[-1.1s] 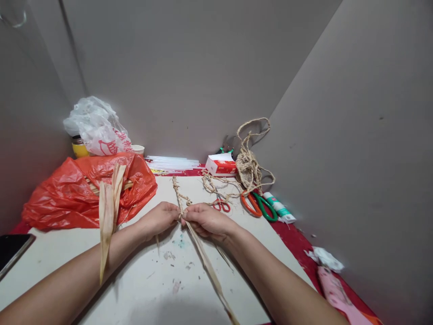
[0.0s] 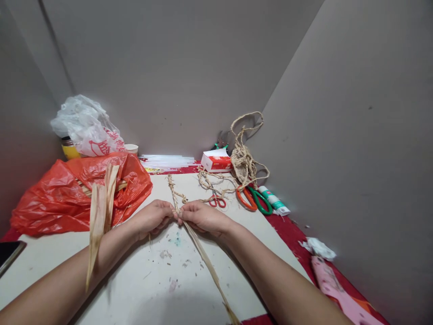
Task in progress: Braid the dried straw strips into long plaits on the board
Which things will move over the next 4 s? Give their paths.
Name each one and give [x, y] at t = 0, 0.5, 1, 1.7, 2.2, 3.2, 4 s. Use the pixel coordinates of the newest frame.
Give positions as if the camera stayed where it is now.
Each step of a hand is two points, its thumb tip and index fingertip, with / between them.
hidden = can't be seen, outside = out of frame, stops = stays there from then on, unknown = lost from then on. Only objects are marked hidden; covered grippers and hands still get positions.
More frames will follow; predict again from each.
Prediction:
left hand: [175, 215]/[177, 218] [181, 210]/[176, 222] [177, 213]/[178, 220] [180, 212]/[175, 218] [180, 212]/[178, 222] [175, 237]/[178, 230] [179, 215]/[179, 222]
right hand: [178, 216]/[180, 224] [181, 217]/[181, 226] [182, 216]/[186, 226] [182, 216]/[189, 230] [177, 208]/[180, 224] [177, 218]/[186, 224] [178, 217]/[179, 225]

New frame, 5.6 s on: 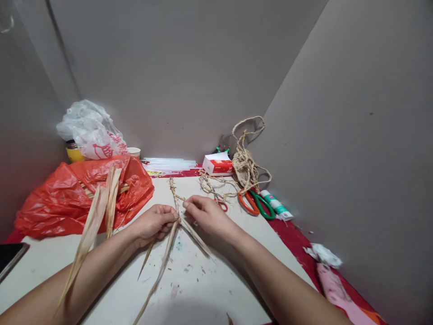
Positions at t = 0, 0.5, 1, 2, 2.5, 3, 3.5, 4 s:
left hand: [183, 215]/[174, 221] [183, 219]/[179, 226] [176, 224]/[173, 231] [180, 216]/[180, 226] [182, 219]/[173, 228] [180, 220]/[172, 228] [184, 218]/[177, 225] [183, 223]/[177, 229]
right hand: [184, 206]/[188, 218] [179, 216]/[186, 227] [178, 219]/[187, 225] [180, 221]/[182, 230] [187, 225]/[189, 233] [178, 236]/[180, 248] [183, 205]/[188, 219] [179, 220]/[187, 229]

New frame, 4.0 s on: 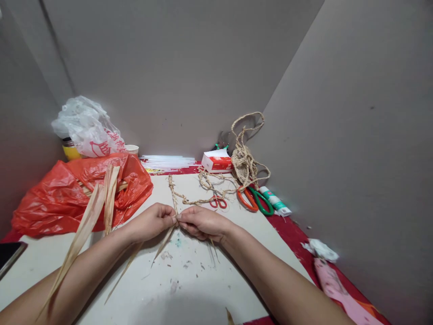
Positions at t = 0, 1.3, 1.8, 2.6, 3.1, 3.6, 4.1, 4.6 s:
left hand: [182, 220]/[176, 227] [178, 224]/[179, 231] [175, 219]/[175, 233] [177, 224]/[169, 231] [181, 223]/[177, 233] [178, 224]/[174, 234] [172, 237]/[175, 238] [170, 204]/[172, 209]
right hand: [178, 218]/[186, 226] [177, 225]/[178, 232] [182, 228]/[182, 236] [179, 236]/[183, 249] [172, 212]/[178, 227] [179, 222]/[185, 231] [177, 226]/[187, 229] [179, 220]/[180, 226]

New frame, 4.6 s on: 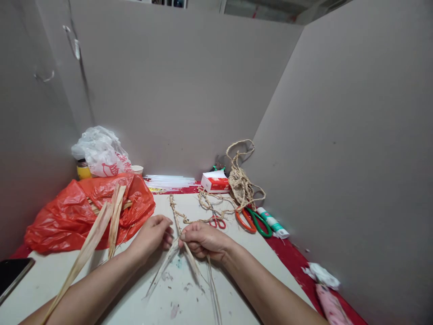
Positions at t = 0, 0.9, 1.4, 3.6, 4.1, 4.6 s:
wide dried straw husk: [116, 221] [116, 221] [116, 221] [118, 223] [116, 217] [206, 263]
left hand: [173, 222]/[175, 227] [183, 242]/[181, 247] [182, 239]/[181, 241] unknown
right hand: [181, 238]/[182, 244] [183, 249]/[192, 252] [187, 243]/[190, 249] [108, 194]/[111, 196] [110, 197]/[112, 199] [160, 214]/[167, 211]

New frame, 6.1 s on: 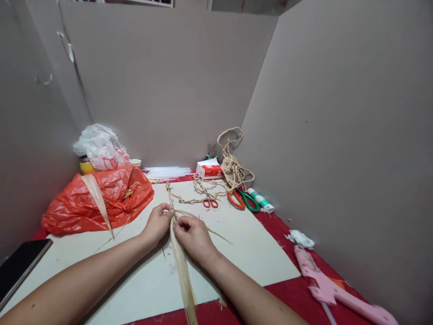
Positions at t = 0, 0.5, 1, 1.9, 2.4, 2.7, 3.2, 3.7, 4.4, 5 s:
wide dried straw husk: [181, 264] [179, 268] [189, 260] [193, 260] [210, 265] [130, 207] [100, 219] stops
thin straw strip: hidden hidden hidden [429, 124] [284, 180] [239, 198] [190, 217] [184, 217] [183, 214] [195, 227]
right hand: [178, 226]/[176, 233] [176, 226]/[177, 234] [184, 219]/[185, 226] [396, 120]/[410, 120] [183, 244]/[185, 249] [117, 191]/[125, 197] [190, 206]/[191, 214] [182, 216]/[181, 227] [184, 217]/[184, 229] [192, 203]/[193, 214]

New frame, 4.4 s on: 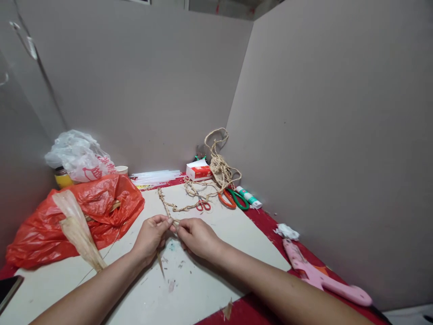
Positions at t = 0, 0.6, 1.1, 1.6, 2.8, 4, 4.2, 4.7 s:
thin straw strip: [177, 224] [191, 237] [198, 258] hidden hidden hidden hidden hidden
left hand: [173, 218]/[171, 224] [173, 219]/[171, 228] [174, 221]/[172, 228] [175, 222]/[172, 227] [177, 223]/[175, 226] [170, 224]/[171, 231] [172, 225]/[174, 226] [173, 230]/[174, 236]
right hand: [178, 228]/[180, 240] [186, 212]/[187, 222] [182, 226]/[185, 233] [177, 234]/[177, 240] [171, 222]/[177, 232] [174, 231]/[176, 235] [173, 231]/[175, 235] [176, 233]/[177, 240]

